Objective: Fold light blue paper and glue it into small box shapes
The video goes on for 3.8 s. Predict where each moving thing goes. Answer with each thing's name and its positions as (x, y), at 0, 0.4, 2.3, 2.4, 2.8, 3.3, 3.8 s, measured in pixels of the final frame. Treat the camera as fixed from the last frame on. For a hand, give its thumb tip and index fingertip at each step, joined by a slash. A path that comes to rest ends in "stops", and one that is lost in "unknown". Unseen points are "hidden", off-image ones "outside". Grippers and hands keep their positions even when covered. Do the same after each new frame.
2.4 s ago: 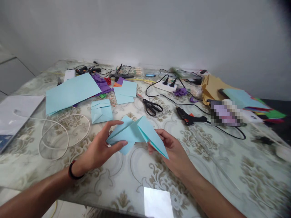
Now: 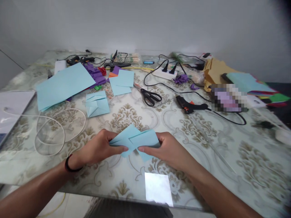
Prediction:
partly folded light blue origami paper: (135, 142) (134, 151) hidden (116, 142) (129, 138) (137, 120) (132, 132)
left hand: (128, 149)/(117, 154) (130, 151)/(131, 151) unknown
right hand: (138, 148)/(143, 150) (139, 150)/(137, 153) (172, 159)/(180, 170) (164, 155)/(173, 148) (143, 140)/(144, 145) (150, 130)/(148, 130) (136, 149)/(135, 150)

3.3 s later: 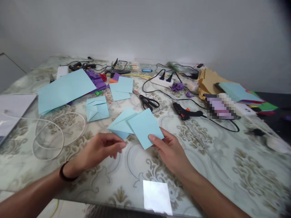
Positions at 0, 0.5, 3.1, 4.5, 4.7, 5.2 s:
partly folded light blue origami paper: (136, 126) (131, 137) (128, 88) (128, 107) (130, 106) (134, 92)
right hand: (149, 136)/(147, 136) (135, 155)/(134, 155) (145, 94)/(144, 103) (155, 97)/(153, 103) (149, 99)/(151, 106) (157, 96)/(151, 107)

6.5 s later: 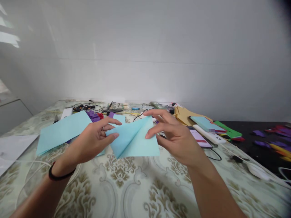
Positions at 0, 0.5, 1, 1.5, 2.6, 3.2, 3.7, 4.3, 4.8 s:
partly folded light blue origami paper: (133, 139) (125, 129) (131, 136) (131, 146) (127, 138) (124, 129) (122, 131) (119, 130) (125, 120)
left hand: (118, 133)/(119, 124) (113, 124)/(113, 117) (111, 158)/(119, 138) (110, 147)/(121, 140) (123, 155)/(121, 146) (113, 134)/(108, 145) (116, 136)/(111, 144) (114, 133)/(104, 143) (99, 117)/(106, 111)
right hand: (152, 132)/(146, 139) (145, 138)/(137, 131) (150, 143)/(145, 133) (158, 147)/(149, 134) (148, 138)/(145, 140) (151, 128)/(153, 121) (144, 135)/(150, 134) (153, 125)/(147, 135) (156, 124)/(152, 124)

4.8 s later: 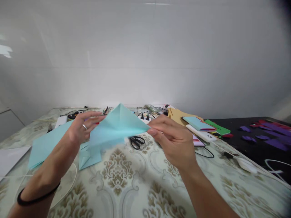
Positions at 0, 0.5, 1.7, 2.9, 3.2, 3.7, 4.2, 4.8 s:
partly folded light blue origami paper: (117, 126) (118, 140) (126, 141) (126, 139) (127, 137) (126, 137) (126, 139) (125, 140)
left hand: (92, 125)/(100, 119) (104, 134)/(105, 130) (96, 137)/(104, 132) (91, 131)/(100, 130) (94, 128)/(103, 119) (96, 134)/(103, 122) (92, 131)/(98, 133) (92, 132)/(99, 130)
right hand: (147, 128)/(142, 129) (151, 128)/(145, 125) (143, 130)/(143, 130) (141, 130)/(142, 130) (141, 130)/(142, 130) (142, 129)/(143, 128) (141, 132)/(140, 130) (141, 132)/(142, 132)

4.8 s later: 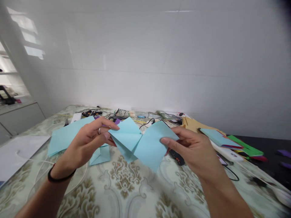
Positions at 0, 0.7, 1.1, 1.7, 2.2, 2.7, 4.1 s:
partly folded light blue origami paper: (142, 143) (143, 143) (139, 144) (138, 146) (139, 147) (134, 178) (133, 156)
left hand: (112, 130)/(118, 129) (110, 132)/(114, 134) (124, 140)/(121, 124) (134, 151)/(138, 146) (131, 142)/(134, 150) (140, 161)/(125, 165) (138, 140)/(131, 146)
right hand: (158, 137)/(159, 137) (158, 137)/(157, 137) (155, 139)/(154, 137) (159, 146)/(157, 142) (151, 144)/(150, 146) (142, 151)/(139, 150) (141, 139)/(142, 134)

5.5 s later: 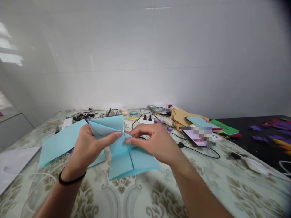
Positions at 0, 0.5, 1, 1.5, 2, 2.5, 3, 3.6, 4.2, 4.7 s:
partly folded light blue origami paper: (123, 148) (115, 144) (103, 135) (103, 150) (113, 167) (119, 158) (120, 159) (123, 150) (125, 154) (124, 161)
left hand: (122, 133)/(120, 131) (120, 131)/(114, 129) (103, 122)/(98, 122) (102, 144)/(113, 143) (128, 155)/(124, 147) (128, 142)/(125, 147) (129, 144)/(123, 139) (126, 138)/(120, 147) (123, 133)/(118, 143) (119, 130)/(117, 140)
right hand: (125, 139)/(127, 141) (124, 139)/(126, 142) (135, 126)/(129, 126) (140, 127)/(141, 127) (134, 145)/(132, 148) (125, 139)/(127, 139) (123, 137)/(132, 143) (122, 137)/(123, 134) (122, 139)/(134, 146) (119, 141)/(130, 147)

